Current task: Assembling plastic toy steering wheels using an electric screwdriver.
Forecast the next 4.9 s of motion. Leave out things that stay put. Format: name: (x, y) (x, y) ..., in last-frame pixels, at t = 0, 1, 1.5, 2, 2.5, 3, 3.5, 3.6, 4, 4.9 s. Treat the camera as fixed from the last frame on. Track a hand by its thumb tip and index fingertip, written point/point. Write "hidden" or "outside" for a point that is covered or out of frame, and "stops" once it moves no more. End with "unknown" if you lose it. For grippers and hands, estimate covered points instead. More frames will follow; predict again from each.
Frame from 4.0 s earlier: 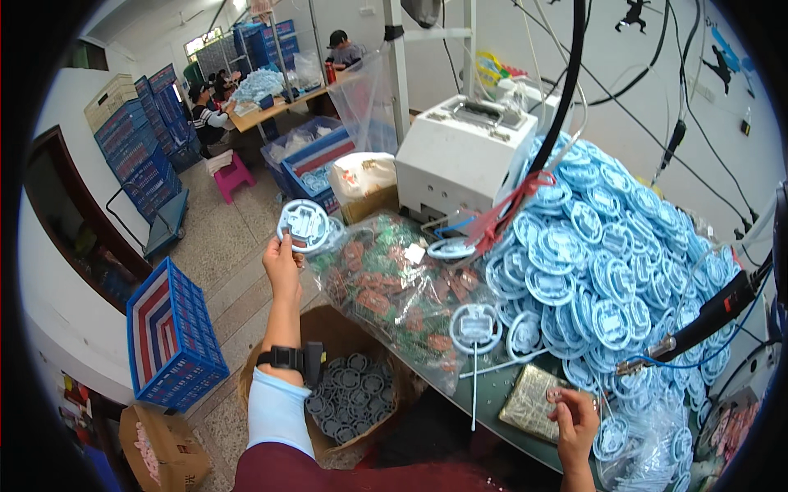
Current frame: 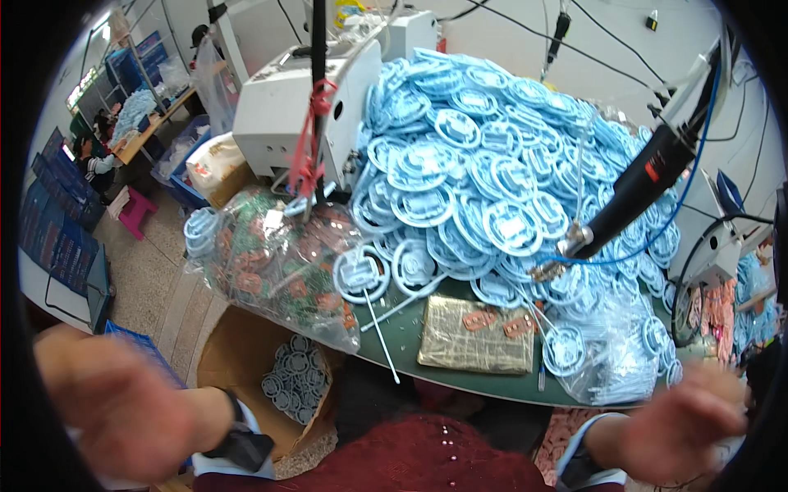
light blue toy steering wheel with rod: (361, 273) (368, 280) (439, 329) (441, 331) (448, 333) (436, 333) (420, 333) (437, 354) (457, 347) (475, 342)
black electric screwdriver: (640, 184) (640, 184) (640, 184) (640, 184) (640, 184) (640, 184) (640, 184) (640, 184) (640, 184) (656, 214)
thin metal hand tool with blue grip: (542, 369) (533, 371) (532, 377) (532, 375) (523, 365) (518, 363) (503, 345) (499, 334) (516, 344) hidden

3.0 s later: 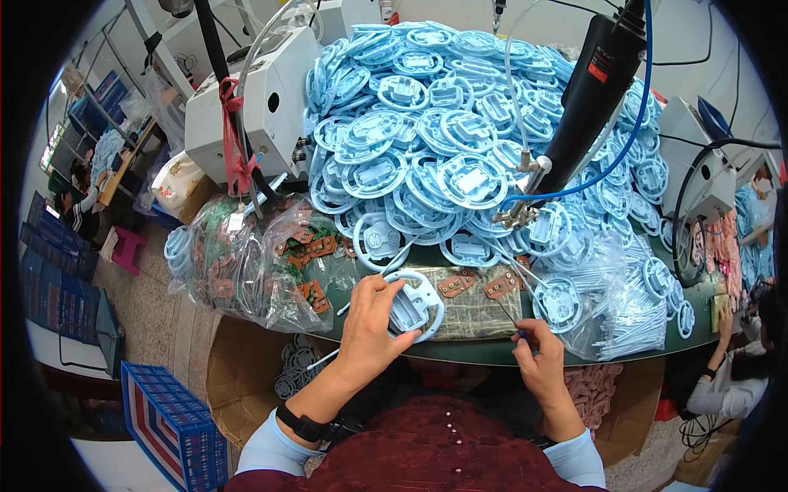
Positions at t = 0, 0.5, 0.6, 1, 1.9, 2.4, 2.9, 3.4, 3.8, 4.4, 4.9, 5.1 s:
light blue toy steering wheel with rod: (411, 306) (379, 310) (409, 328) (437, 319) (458, 313) (461, 315) (459, 313) (456, 310) (458, 311) (457, 304) (467, 297) (466, 297)
black electric screwdriver: (591, 98) (591, 98) (591, 98) (591, 98) (619, 128) (600, 143) (603, 163) (669, 182) (641, 216) (704, 194) (652, 227) (686, 231)
thin metal hand tool with blue grip: (515, 323) (496, 308) (489, 297) (509, 304) hidden hidden hidden hidden hidden hidden hidden hidden
left hand: (412, 332)/(400, 284) (373, 353)/(348, 281) (401, 358)/(411, 303) (422, 338)/(450, 298) (446, 335)/(456, 288) (447, 333)/(459, 290) (448, 332)/(461, 287) (452, 317)/(455, 283) (457, 338)/(464, 287) (454, 306)/(458, 283) (460, 335)/(465, 299) (461, 329)/(462, 315)
right hand: (521, 341)/(519, 325) (512, 325)/(509, 308) (504, 315)/(500, 297) (512, 309)/(512, 298) (557, 149)/(564, 98) (532, 170)/(546, 126) (531, 188)/(551, 144) (603, 193)/(609, 140) (562, 234)/(580, 189) (642, 191)/(638, 120) (573, 251)/(587, 187) (653, 236)/(647, 164)

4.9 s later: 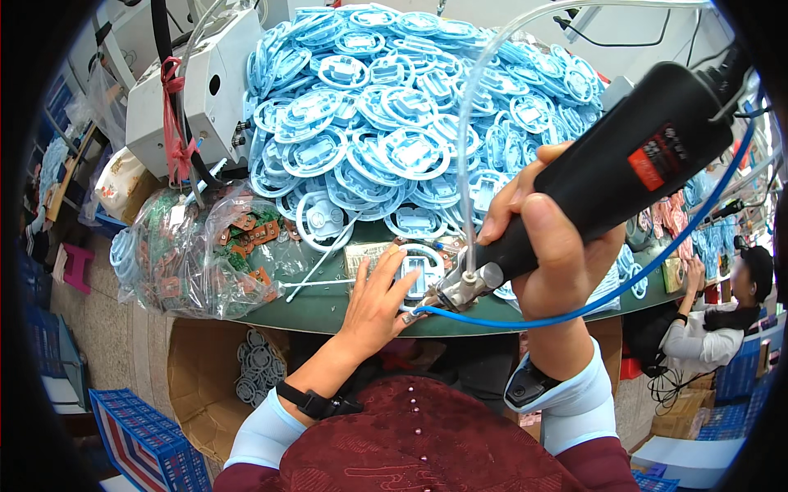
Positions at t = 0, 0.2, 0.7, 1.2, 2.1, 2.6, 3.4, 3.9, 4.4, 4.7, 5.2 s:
light blue toy steering wheel with rod: (415, 273) (415, 272) (417, 275) (415, 270) (339, 267) (395, 303) (324, 311) (395, 286) (404, 285) (401, 283) hidden
black electric screwdriver: (609, 172) (645, 174) (619, 188) (585, 174) (495, 83) stops
thin metal hand tool with blue grip: hidden hidden hidden hidden hidden hidden hidden (459, 279) (450, 323) stops
small brown circuit board: (404, 240) (404, 240) (404, 240) (404, 240) (404, 240) (404, 240) (388, 235) (375, 229) hidden hidden hidden
left hand: (414, 310)/(415, 272) (414, 303)/(414, 288) (414, 313)/(414, 265) (412, 307)/(415, 259) (350, 300)/(321, 243) (397, 331)/(388, 281) (335, 343)/(309, 289) (399, 316)/(388, 259) (417, 317)/(405, 262) (413, 314)/(402, 259) unknown
right hand: (532, 199)/(539, 140) (612, 177)/(599, 116) (535, 217)/(544, 155) (500, 215)/(521, 164) (444, 248)/(448, 243) (444, 256)/(449, 246) (409, 271)/(409, 266) (464, 297)/(465, 280) (454, 333)/(451, 321) stops

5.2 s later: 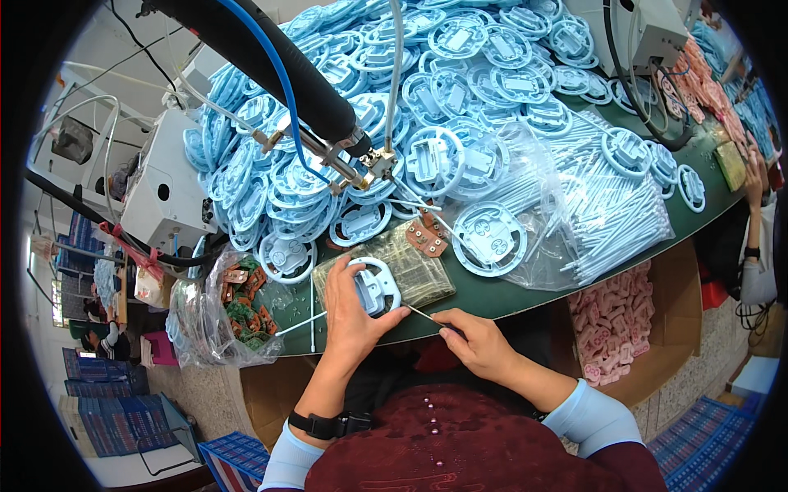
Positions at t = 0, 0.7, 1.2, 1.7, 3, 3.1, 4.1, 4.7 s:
light blue toy steering wheel with rod: hidden hidden (374, 288) (375, 293) (259, 258) (261, 265) (301, 281) (350, 305)
thin metal hand tool with blue grip: (433, 320) (435, 322) (434, 321) (421, 316) (455, 292) (455, 293) (363, 290) (445, 288)
right hand: (444, 332)/(436, 317) (442, 333)/(437, 315) (440, 330)/(435, 314) (440, 328)/(432, 315) (460, 303)/(455, 288) (463, 299)/(458, 285) (401, 309)/(380, 281) (468, 298)/(467, 289)

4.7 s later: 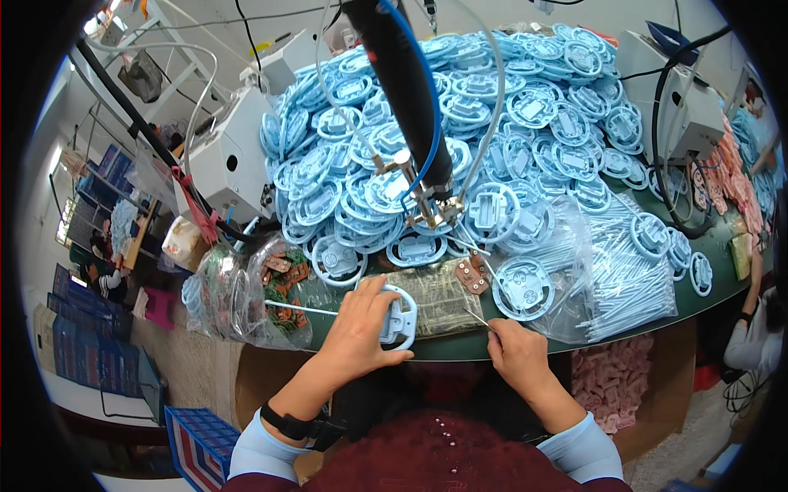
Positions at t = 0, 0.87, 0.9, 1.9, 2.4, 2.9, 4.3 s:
light blue toy steering wheel with rod: (393, 317) (354, 286) (334, 282) (383, 310) (383, 310) (418, 313) (394, 292)
black electric screwdriver: (406, 96) (406, 96) (406, 96) (425, 73) (471, 51) (423, 107) (444, 109)
thin metal hand tool with blue grip: (480, 321) (495, 307) (494, 308) (475, 316) (458, 323) stops
left hand: (405, 352)/(396, 294) (381, 328)/(343, 268) (368, 321)/(316, 260) (372, 286)/(349, 256) (376, 305)/(359, 279) (423, 345)/(404, 290) (403, 324)/(383, 267)
right hand: (493, 336)/(494, 328) (499, 324)/(500, 301) (501, 325)/(501, 300) (358, 136)/(456, 4) (389, 83)/(458, 3) (348, 152)/(370, 103) (359, 170)/(384, 108)

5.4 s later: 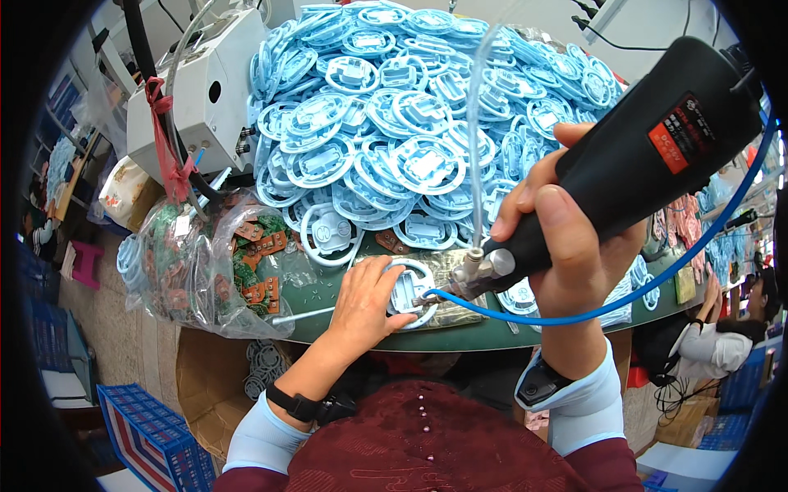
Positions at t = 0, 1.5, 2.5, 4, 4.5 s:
black electric screwdriver: (622, 166) (604, 187) (644, 181) (549, 175) (544, 98)
left hand: (406, 319)/(401, 269) (405, 309)/(401, 262) (409, 310)/(399, 259) (407, 321)/(389, 267) (406, 341)/(396, 284)
right hand: (542, 189)/(552, 119) (509, 226)/(532, 157) (590, 165)/(587, 84) (455, 229)/(480, 154) (468, 129)/(487, 66)

